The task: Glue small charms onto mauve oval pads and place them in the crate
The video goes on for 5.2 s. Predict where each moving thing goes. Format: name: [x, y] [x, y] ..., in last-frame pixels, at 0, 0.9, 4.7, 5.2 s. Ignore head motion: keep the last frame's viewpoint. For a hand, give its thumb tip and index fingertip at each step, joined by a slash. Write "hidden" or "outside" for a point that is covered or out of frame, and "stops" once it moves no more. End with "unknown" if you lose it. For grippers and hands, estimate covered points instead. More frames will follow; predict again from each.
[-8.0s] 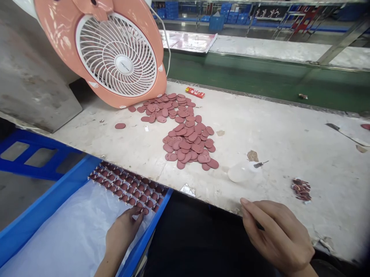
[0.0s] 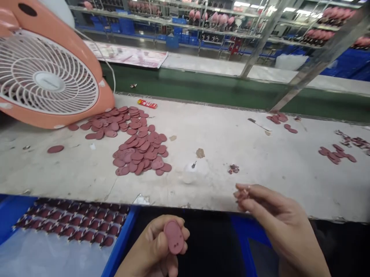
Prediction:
small figure charm: [245, 192] [183, 238] hidden hidden
right hand: [240, 195]/[237, 188] [188, 243]/[173, 242] unknown

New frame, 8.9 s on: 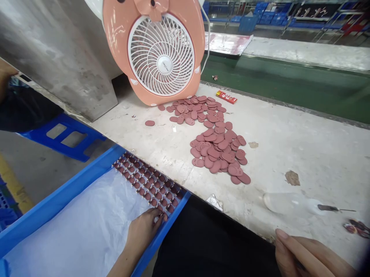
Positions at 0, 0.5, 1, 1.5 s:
translucent glue bottle: [289, 205] [289, 205] [289, 205] [325, 226]
mauve oval pad: [164, 218] [164, 216] [164, 213] [164, 206]
small figure charm: [162, 217] [164, 216] [164, 212] [164, 205]
left hand: [160, 215]/[162, 217] [159, 216]/[162, 216] [190, 205]/[191, 193] [217, 167]/[218, 165]

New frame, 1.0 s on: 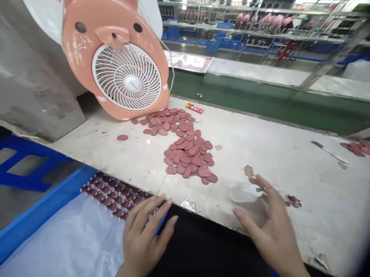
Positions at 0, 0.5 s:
translucent glue bottle: [243, 192] [266, 206]
mauve oval pad: [142, 231] [134, 220]
small figure charm: [141, 230] [134, 219]
left hand: [167, 215]/[167, 203] [186, 173]/[188, 171]
right hand: [240, 204]/[258, 179] [252, 203]/[253, 192]

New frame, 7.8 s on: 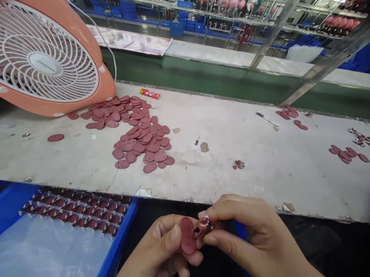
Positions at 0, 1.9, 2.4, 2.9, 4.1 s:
mauve oval pad: [187, 235] [187, 230] [188, 233] [190, 235] [185, 219]
small figure charm: [203, 225] [194, 242] [196, 248] [198, 253] [190, 230]
left hand: [189, 224]/[196, 240] [189, 225]/[198, 231] unknown
right hand: [202, 237]/[198, 228] [203, 240]/[192, 242] unknown

